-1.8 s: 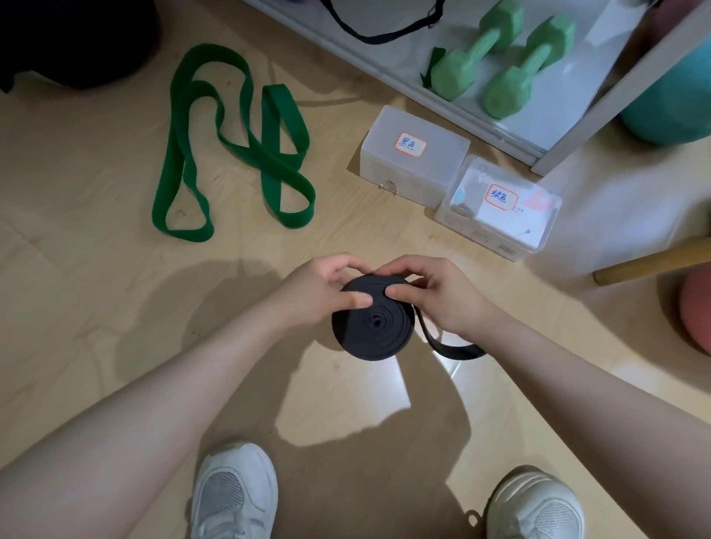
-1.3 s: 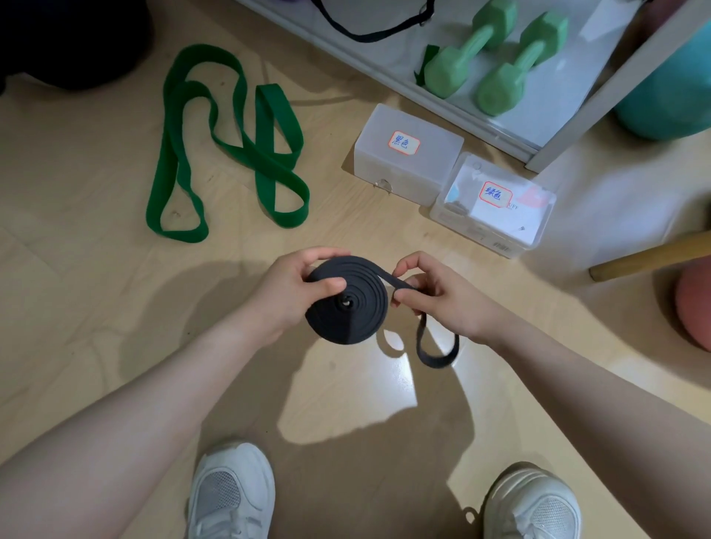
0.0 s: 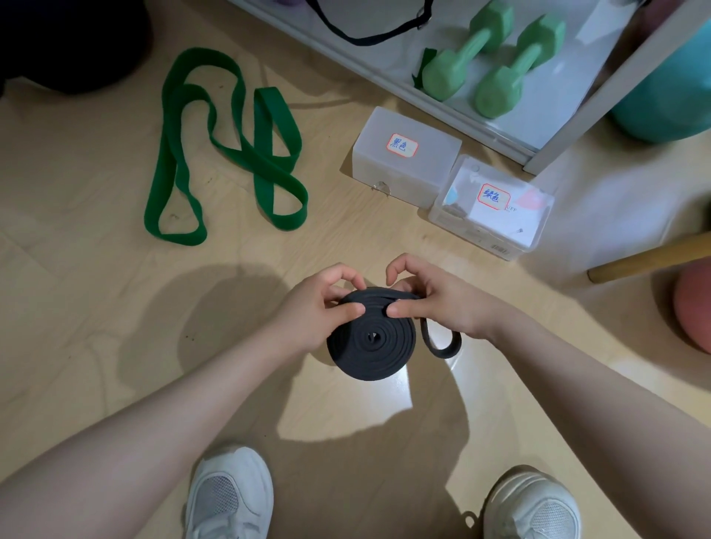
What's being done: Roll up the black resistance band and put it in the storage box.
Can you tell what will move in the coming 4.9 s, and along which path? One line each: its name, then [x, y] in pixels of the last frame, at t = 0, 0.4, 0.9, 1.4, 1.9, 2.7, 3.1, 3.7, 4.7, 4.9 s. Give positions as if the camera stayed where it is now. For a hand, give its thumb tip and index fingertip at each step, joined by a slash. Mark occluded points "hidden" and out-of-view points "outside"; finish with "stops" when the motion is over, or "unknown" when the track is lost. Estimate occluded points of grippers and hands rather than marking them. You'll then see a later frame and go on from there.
black resistance band: [372, 335] [349, 295] [365, 329] [362, 303] [360, 299] [400, 263] [434, 247] [357, 221] [338, 314] [332, 317]
frosted plastic storage box: [404, 157] [404, 157] [404, 157] [404, 157] [404, 157] [404, 157] [404, 157] [403, 151] [368, 235] [383, 241]
left hand: [362, 305]/[366, 293] [326, 265]/[328, 252] [358, 293]/[358, 271] [342, 279]/[353, 254] [346, 279]/[355, 241] [390, 245]/[400, 208] [429, 234]/[445, 203] [346, 214]/[339, 183] [323, 313]/[319, 276] [321, 305]/[335, 266]
right hand: [384, 311]/[387, 288] [369, 272]/[376, 261] [372, 308]/[359, 279] [370, 281]/[381, 258] [361, 264]/[364, 250] [409, 237]/[402, 216] [442, 223]/[440, 200] [400, 177]/[394, 152] [390, 182]/[382, 163] [389, 167]/[380, 159]

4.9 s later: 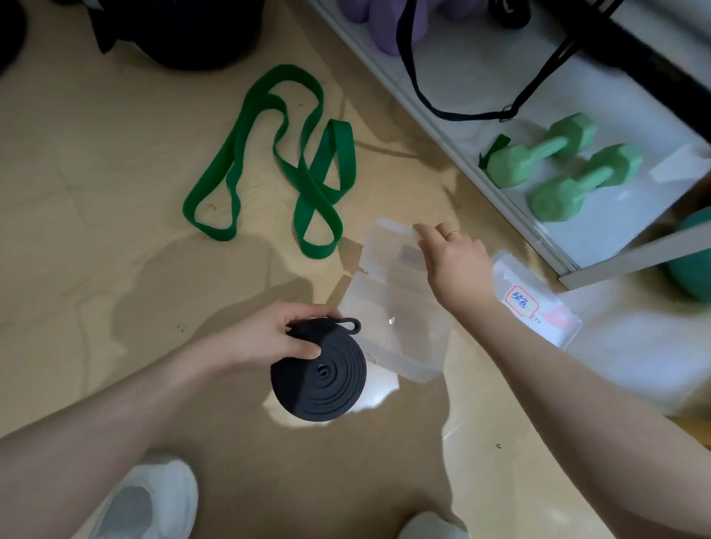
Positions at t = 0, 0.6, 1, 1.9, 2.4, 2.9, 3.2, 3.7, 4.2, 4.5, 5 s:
black resistance band: [321, 370] [351, 354] [373, 354] [375, 339] [385, 331] [389, 322] [387, 316] [391, 312] stops
frosted plastic storage box: [398, 306] [391, 320] [401, 296] [404, 300] [412, 295] [418, 292] [415, 289] [417, 282] [421, 282] stops
left hand: [315, 352]/[343, 320] [346, 339]/[367, 310] [370, 338]/[396, 310] [362, 351]/[359, 314] [360, 338]/[364, 315] [362, 317]/[340, 315] [350, 307]/[346, 280] [346, 310]/[358, 273] [370, 323]/[381, 310] [368, 320]/[380, 308] [385, 333]/[379, 307]
right hand: [429, 241]/[422, 229] [402, 293]/[404, 272] [377, 403]/[384, 319] [361, 373]/[391, 329] [367, 355]/[402, 330] [367, 340]/[412, 321] [366, 335]/[413, 320] [365, 322]/[410, 331] [375, 335]/[418, 317] [391, 333]/[414, 314] [393, 336]/[409, 323]

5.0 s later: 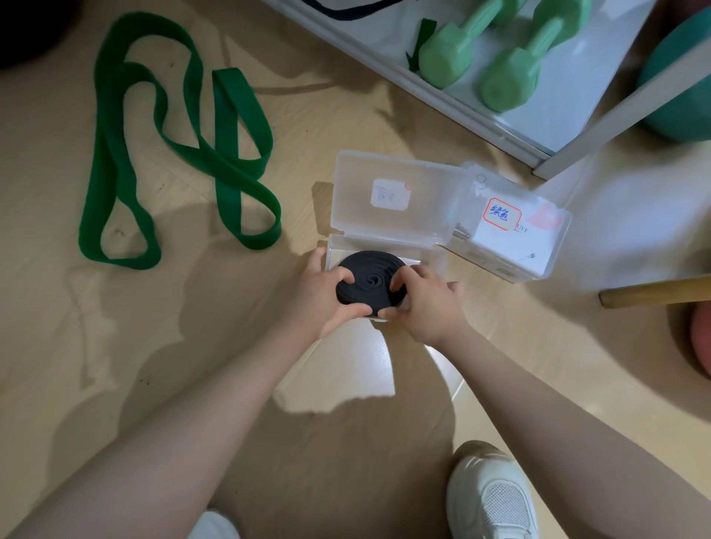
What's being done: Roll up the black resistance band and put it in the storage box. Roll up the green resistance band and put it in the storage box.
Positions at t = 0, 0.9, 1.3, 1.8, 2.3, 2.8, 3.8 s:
black resistance band: [371, 280] [372, 283] [381, 176] stops
green resistance band: [183, 150] [183, 150] [183, 150] [183, 150] [183, 150] [183, 150] [193, 163]
frosted plastic storage box: [392, 237] [392, 242] [389, 245] [387, 252] [391, 164] [405, 137] [413, 135]
clear plastic storage box with white card: [509, 222] [509, 222] [509, 222] [509, 222] [509, 222] [514, 204] [511, 229]
left hand: [367, 306]/[352, 278] [372, 306]/[353, 260] [371, 314]/[342, 253] [374, 310]/[331, 256] [363, 214]/[320, 176] [399, 232]/[407, 202] [212, 289]/[197, 265]
right hand: [378, 305]/[390, 284] [379, 305]/[403, 265] [430, 221]/[432, 178] [446, 215]/[428, 189] [448, 115]/[467, 59] [514, 238]/[501, 193] [272, 258]/[275, 256]

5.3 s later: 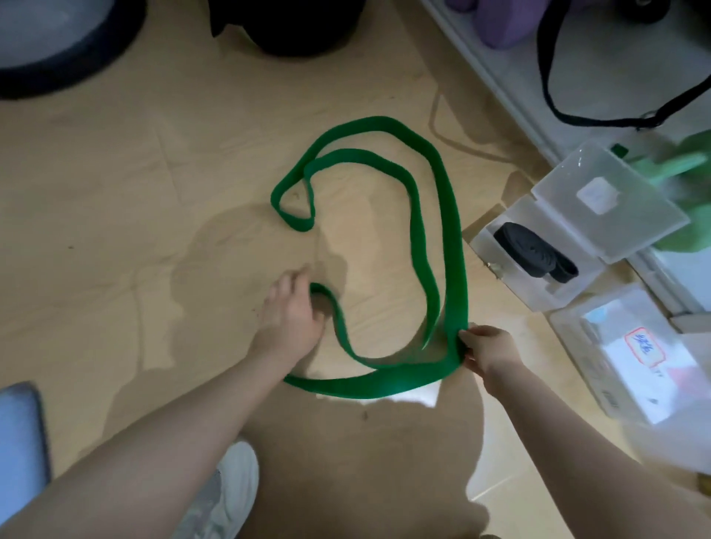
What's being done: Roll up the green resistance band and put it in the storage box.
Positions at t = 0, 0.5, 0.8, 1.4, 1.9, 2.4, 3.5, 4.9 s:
green resistance band: [420, 261] [426, 263] [423, 251] [427, 249] [328, 250] [314, 265] [304, 285] [287, 261]
left hand: [315, 307]/[305, 270] [384, 342]/[381, 332] [301, 219]/[292, 195] [292, 253]/[289, 248] [268, 285]/[273, 280] [240, 217]/[257, 206] [238, 244]/[242, 240] [235, 225]/[234, 214]
right hand: [463, 335]/[457, 332] [506, 338]/[510, 311] [373, 255]/[365, 240] [362, 222]/[352, 191] [324, 239]/[333, 235] [265, 234]/[258, 200] [248, 232]/[242, 211] [227, 204]/[225, 201]

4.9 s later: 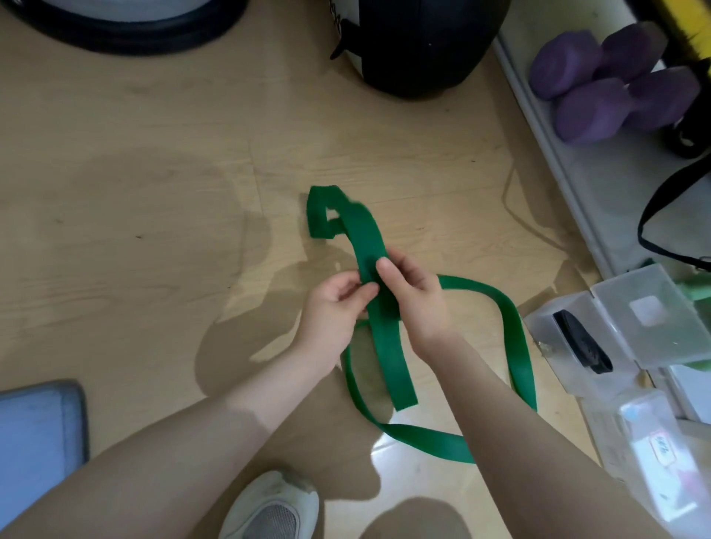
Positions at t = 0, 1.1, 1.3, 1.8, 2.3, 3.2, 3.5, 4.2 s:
green resistance band: [383, 311] [421, 298] [433, 303] [446, 296] [396, 286] [385, 253] [391, 281] [423, 276]
left hand: [375, 283]/[384, 277] [409, 292]/[414, 281] [418, 285]/[430, 279] [417, 238]/[414, 224] [371, 207]/[374, 194] [386, 254]/[381, 243] [377, 259]/[374, 255] [399, 201]/[408, 201]
right hand: [375, 263]/[368, 256] [412, 271]/[411, 248] [414, 258]/[410, 231] [427, 309]/[429, 286] [384, 286]/[374, 261] [367, 267]/[390, 218] [407, 284]/[405, 282] [441, 243]/[425, 238]

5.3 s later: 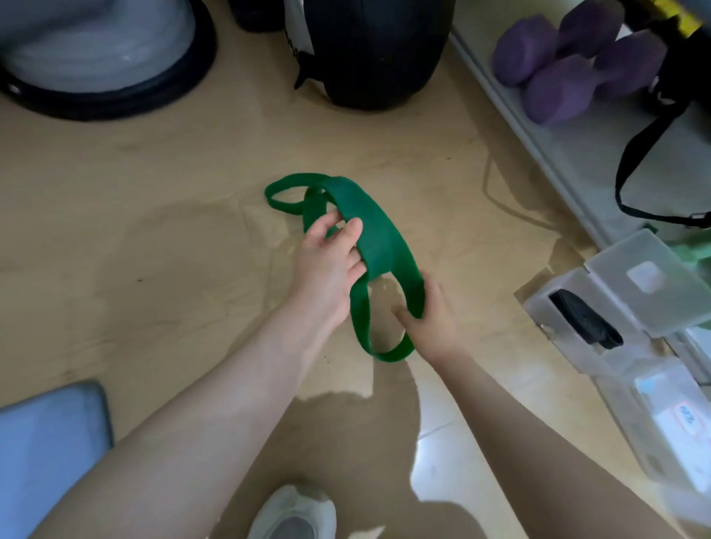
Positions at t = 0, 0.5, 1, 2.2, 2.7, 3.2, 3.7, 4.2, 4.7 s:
green resistance band: [375, 244] [374, 247] [405, 274] [479, 363] [479, 363] [325, 256] [288, 258] [323, 233] [369, 232]
left hand: [362, 224]/[353, 209] [342, 210]/[341, 198] [347, 218]/[349, 207] [462, 404]/[452, 400] [391, 261]/[385, 261] [296, 204]/[302, 190] [279, 181]/[267, 170] [320, 168]/[321, 171] [411, 154]/[414, 132]
right hand: [393, 307]/[404, 277] [424, 353]/[417, 340] [478, 376]/[474, 381] [507, 375]/[493, 349] [473, 299]/[454, 293] [351, 227]/[347, 215] [321, 214]/[316, 198] [330, 212]/[320, 215] [415, 178]/[403, 158]

